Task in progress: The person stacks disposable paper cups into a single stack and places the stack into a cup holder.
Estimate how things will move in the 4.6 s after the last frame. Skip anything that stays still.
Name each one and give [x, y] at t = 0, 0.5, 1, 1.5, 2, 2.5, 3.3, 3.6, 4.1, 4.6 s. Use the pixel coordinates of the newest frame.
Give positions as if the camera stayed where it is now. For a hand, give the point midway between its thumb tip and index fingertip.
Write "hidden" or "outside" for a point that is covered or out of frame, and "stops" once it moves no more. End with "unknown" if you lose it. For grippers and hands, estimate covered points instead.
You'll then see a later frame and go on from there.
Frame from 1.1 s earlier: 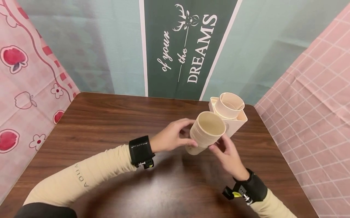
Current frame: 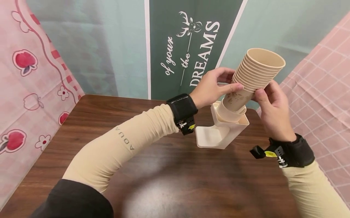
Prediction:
stack of beige paper cups: [253, 77] [249, 83] [245, 90] [244, 95] [238, 99] [238, 100] [236, 104] [234, 104] [232, 108] [231, 108]
left hand: [246, 79] [247, 82] [242, 92] [239, 96] [235, 101] [235, 95] [240, 91] [237, 95] [234, 102] [234, 102]
right hand: [261, 82] [258, 83] [253, 93] [251, 98] [246, 103] [248, 103] [256, 95] [252, 99] [247, 106] [246, 106]

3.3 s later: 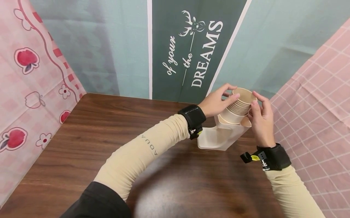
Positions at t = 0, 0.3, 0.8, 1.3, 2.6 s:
stack of beige paper cups: [239, 105] [237, 105] [234, 109] stops
left hand: [243, 92] [240, 96] [236, 103] [236, 103] [235, 99]
right hand: [260, 96] [255, 100] [250, 107] stops

